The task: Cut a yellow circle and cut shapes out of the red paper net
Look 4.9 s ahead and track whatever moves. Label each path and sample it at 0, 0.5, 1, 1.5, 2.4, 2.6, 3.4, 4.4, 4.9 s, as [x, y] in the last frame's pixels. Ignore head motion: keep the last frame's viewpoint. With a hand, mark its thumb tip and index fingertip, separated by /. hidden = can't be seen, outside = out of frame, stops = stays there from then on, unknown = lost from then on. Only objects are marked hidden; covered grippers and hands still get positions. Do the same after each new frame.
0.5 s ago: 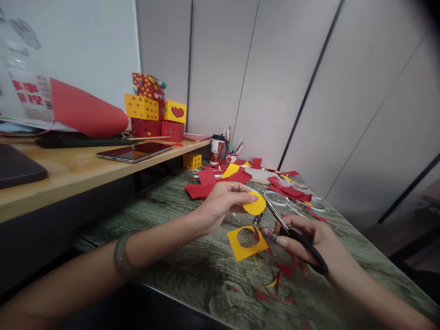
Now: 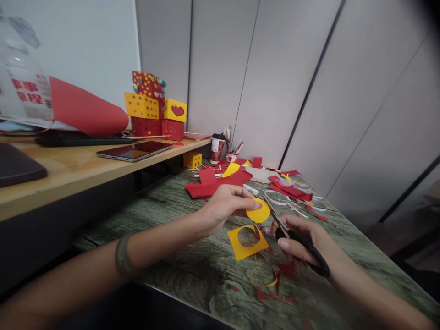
yellow paper circle: [258, 211] [257, 210] [259, 214] [258, 213] [257, 211] [254, 201] [262, 210] [235, 237] [232, 239]
black-handled scissors: [288, 233] [288, 233] [287, 235] [288, 235] [285, 230] [289, 225] [290, 221] [289, 217] [258, 274]
curved red paper scrap: [287, 268] [287, 268] [287, 268] [287, 268] [287, 268] [287, 268] [287, 268] [287, 268] [315, 250]
left hand: [264, 205]/[258, 205] [263, 204]/[258, 203] [265, 207]/[260, 207] [265, 208]/[260, 207] [263, 205]/[259, 203] [257, 205]/[260, 195] [258, 202]/[259, 202] [236, 222]/[235, 224] [236, 238]/[229, 231]
right hand: [272, 240]/[279, 242] [271, 239]/[275, 240] [270, 244]/[277, 243] [270, 244]/[273, 239] [268, 236]/[277, 238] [271, 225]/[279, 228] [274, 221]/[276, 220] [273, 222]/[275, 213] [254, 289]/[244, 247]

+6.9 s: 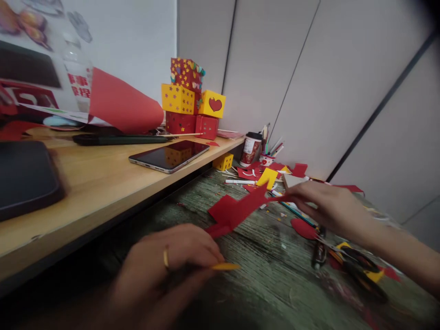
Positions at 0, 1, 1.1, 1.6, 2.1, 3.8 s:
yellow paper circle: [224, 267] [284, 300] [290, 310] [296, 311] [304, 318] [307, 299]
red paper box net: [246, 205] [305, 296] [303, 299] [305, 310] stops
left hand: [208, 271]/[225, 276] [288, 293]/[287, 280] [290, 297]/[294, 293] [298, 304]/[290, 285] outside [283, 295]/[304, 316]
right hand: [297, 201]/[289, 200] outside outside outside outside [330, 255]/[318, 255]

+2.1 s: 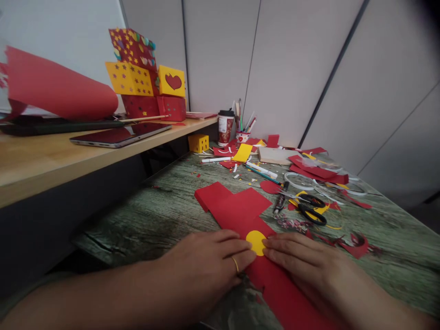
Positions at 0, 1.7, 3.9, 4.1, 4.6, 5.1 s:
yellow paper circle: [256, 243] [261, 232] stops
dark patterned pen: [280, 199] hidden hidden [311, 219] [307, 192] [317, 206]
left hand: [239, 278]/[260, 259] [242, 233]/[259, 243] [257, 235]/[254, 243] [247, 241]/[260, 243] [243, 238]/[264, 242] [251, 241]/[264, 241]
right hand: [289, 265]/[260, 256] [286, 199]/[278, 202] unknown

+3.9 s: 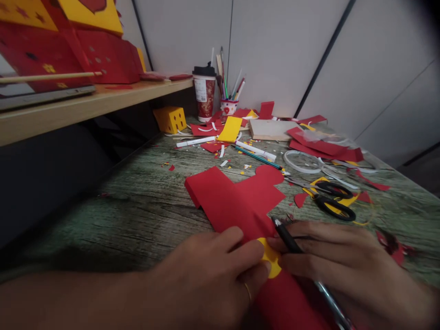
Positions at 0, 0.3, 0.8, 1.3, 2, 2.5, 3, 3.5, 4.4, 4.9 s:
dark patterned pen: hidden [376, 267] [352, 200] [371, 226] [368, 231] [384, 239] [399, 253] [409, 264] [344, 203] [336, 211]
left hand: [263, 272]/[257, 275] [247, 281]/[266, 275] [240, 276]/[272, 274] [254, 284]/[272, 274] [262, 303]/[278, 286] [271, 309]/[275, 277] [266, 301]/[273, 276] [263, 299]/[276, 278] [252, 299]/[277, 280] [254, 301]/[274, 279]

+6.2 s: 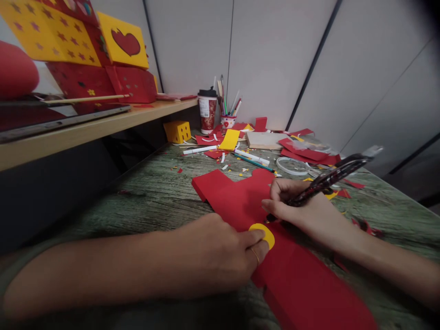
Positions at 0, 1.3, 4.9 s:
dark patterned pen: [320, 184] [273, 181] [284, 215]
left hand: [251, 254]/[263, 246] [243, 271]/[261, 268] [251, 213]/[258, 222]
right hand: [267, 204]/[282, 210] [245, 207]/[256, 209] [255, 226]/[254, 223]

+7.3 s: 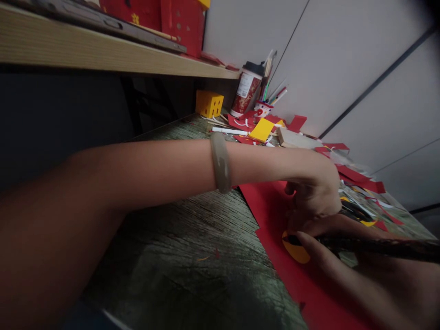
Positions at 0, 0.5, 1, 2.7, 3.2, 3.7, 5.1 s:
dark patterned pen: [366, 246] [370, 254] [380, 263] [438, 294] [430, 310] [423, 324] [433, 310]
left hand: [294, 219]/[288, 223] [289, 221]/[289, 222] [287, 234]/[291, 221] [290, 235]/[295, 228] [292, 238]/[296, 231] [302, 245]/[307, 256] [302, 242]/[303, 257]
right hand: [301, 243]/[303, 240] [301, 249]/[303, 243] [311, 258]/[312, 258] [375, 276]/[351, 263] unknown

